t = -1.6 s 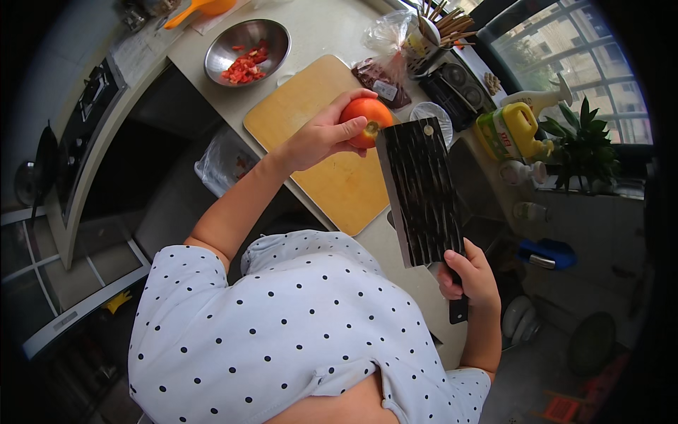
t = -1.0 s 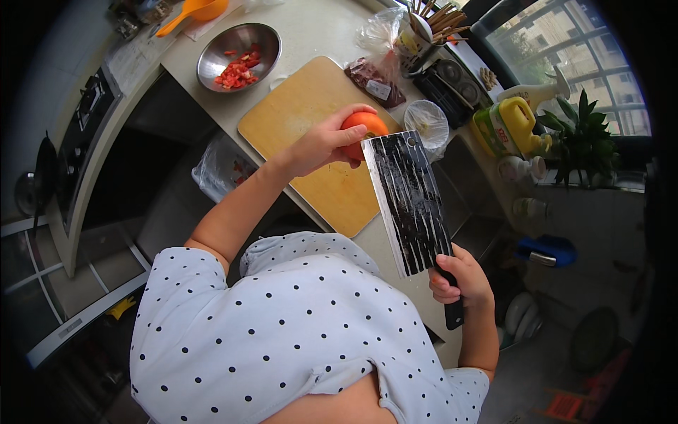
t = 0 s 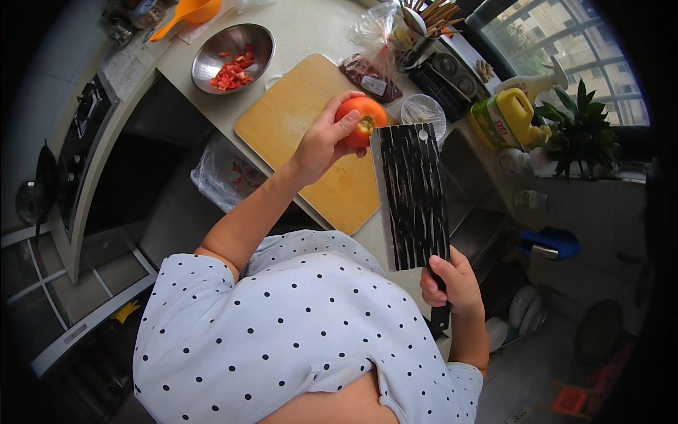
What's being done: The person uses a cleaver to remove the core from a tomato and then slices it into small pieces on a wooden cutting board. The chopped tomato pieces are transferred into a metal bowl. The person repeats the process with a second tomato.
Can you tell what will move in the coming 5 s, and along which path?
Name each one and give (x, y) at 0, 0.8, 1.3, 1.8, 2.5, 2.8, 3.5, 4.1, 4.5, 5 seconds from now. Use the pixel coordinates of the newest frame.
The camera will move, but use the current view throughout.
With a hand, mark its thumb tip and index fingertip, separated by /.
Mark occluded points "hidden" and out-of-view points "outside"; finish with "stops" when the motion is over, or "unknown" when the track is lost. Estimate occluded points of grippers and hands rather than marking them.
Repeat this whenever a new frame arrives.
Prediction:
black cleaver: (412, 201) (403, 203) (403, 206) (401, 206) (399, 210) (398, 209) (407, 209) (402, 207) stops
left hand: (354, 111)/(366, 99) (350, 115)/(356, 97) (351, 107)/(355, 95) (348, 106)/(356, 95) (344, 100)/(364, 108) (344, 101)/(360, 101) (362, 116)/(368, 106) (357, 105)/(364, 94) stops
right hand: (433, 257)/(426, 255) (418, 261)/(410, 260) (419, 264)/(412, 265) (416, 264)/(410, 268) (418, 268)/(412, 273) (416, 266)/(411, 272) (420, 265)/(415, 270) (419, 269)/(415, 278) stops

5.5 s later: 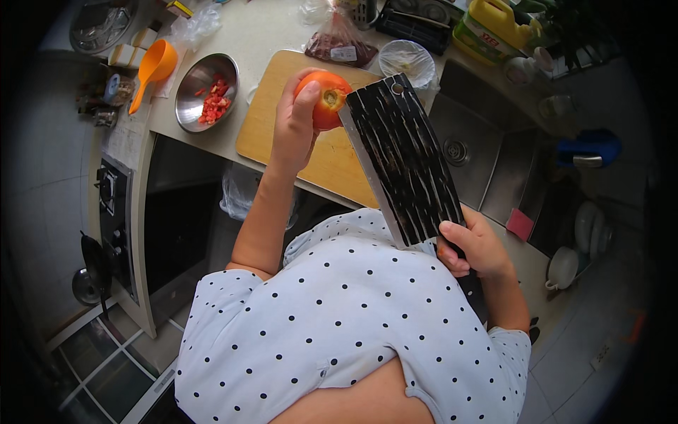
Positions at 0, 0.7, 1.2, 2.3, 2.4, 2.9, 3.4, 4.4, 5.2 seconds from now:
black cleaver: (403, 166) (402, 164) (411, 150) (407, 159) (408, 159) (403, 162) (401, 164) (402, 169) (404, 163)
left hand: (314, 82)/(324, 73) (314, 84)/(319, 73) (301, 78)/(322, 71) (325, 93)/(318, 71) (316, 90)/(320, 70) (302, 84)/(311, 71) (304, 82)/(310, 67) (301, 81)/(314, 70) (306, 82)/(319, 75)
right hand: (443, 222)/(442, 231) (445, 218)/(441, 223) (454, 214)/(454, 224) (445, 214)/(436, 217) (446, 215)/(436, 218) (441, 217)/(440, 227) (440, 219)/(436, 226) (440, 224)/(441, 233) (438, 225)/(439, 237)

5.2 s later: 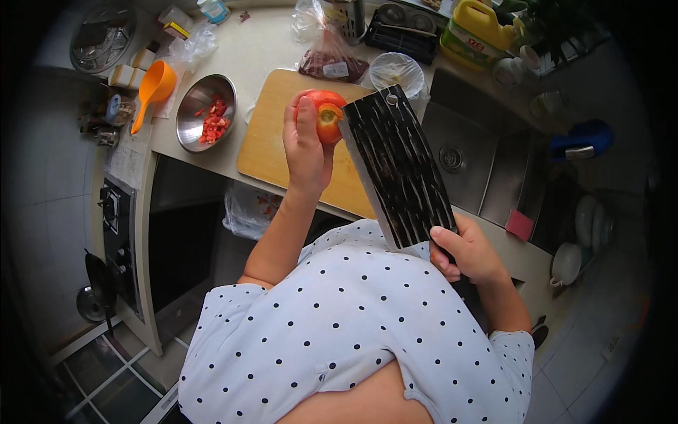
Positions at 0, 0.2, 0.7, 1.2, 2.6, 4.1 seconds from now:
red tomato: (322, 117) (321, 118) (317, 108) (329, 105) (308, 100) (319, 106)
left hand: (300, 99)/(312, 92) (297, 100)/(309, 94) (293, 95)/(304, 87) (302, 95)/(321, 85) (276, 95)/(288, 78) (311, 106)/(302, 87)
right hand: (434, 229)/(435, 240) (432, 227)/(434, 238) (431, 227)/(432, 238) (438, 223)/(438, 234) (432, 226)/(427, 234) (428, 220)/(422, 230)

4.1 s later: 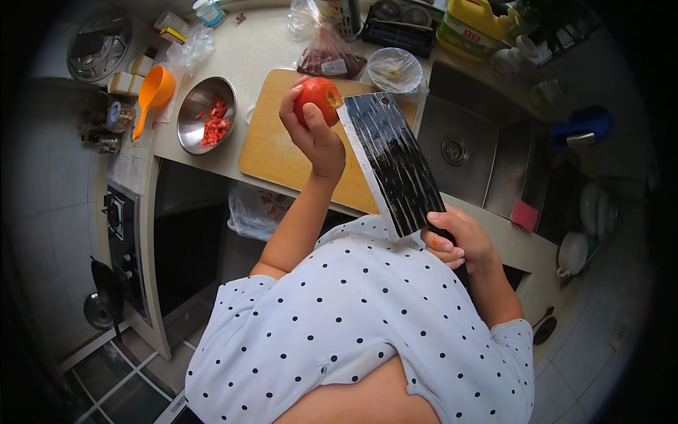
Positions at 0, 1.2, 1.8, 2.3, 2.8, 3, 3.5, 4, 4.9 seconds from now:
red tomato: (318, 102) (333, 108) (330, 110) (337, 117) (333, 121) (334, 127) (330, 136) (329, 133) (324, 123)
black cleaver: (392, 167) (410, 156) (424, 144) (424, 150) (416, 144) (415, 150) (409, 152) (404, 155) (416, 166)
left hand: (310, 102)/(300, 84) (317, 87)/(332, 81) (326, 108)/(336, 85) (326, 91)/(343, 91) (324, 91)/(344, 100) (331, 96)/(348, 108) (331, 103)/(350, 117) (325, 100)/(346, 116) (310, 92)/(339, 99)
right hand: (432, 211)/(426, 222) (464, 217)/(457, 196) (477, 223)/(471, 211) (488, 215)/(484, 208) (478, 205)/(484, 212) (479, 207)/(482, 214) (470, 206)/(480, 214) (475, 216)/(469, 203) (482, 227)/(465, 201)

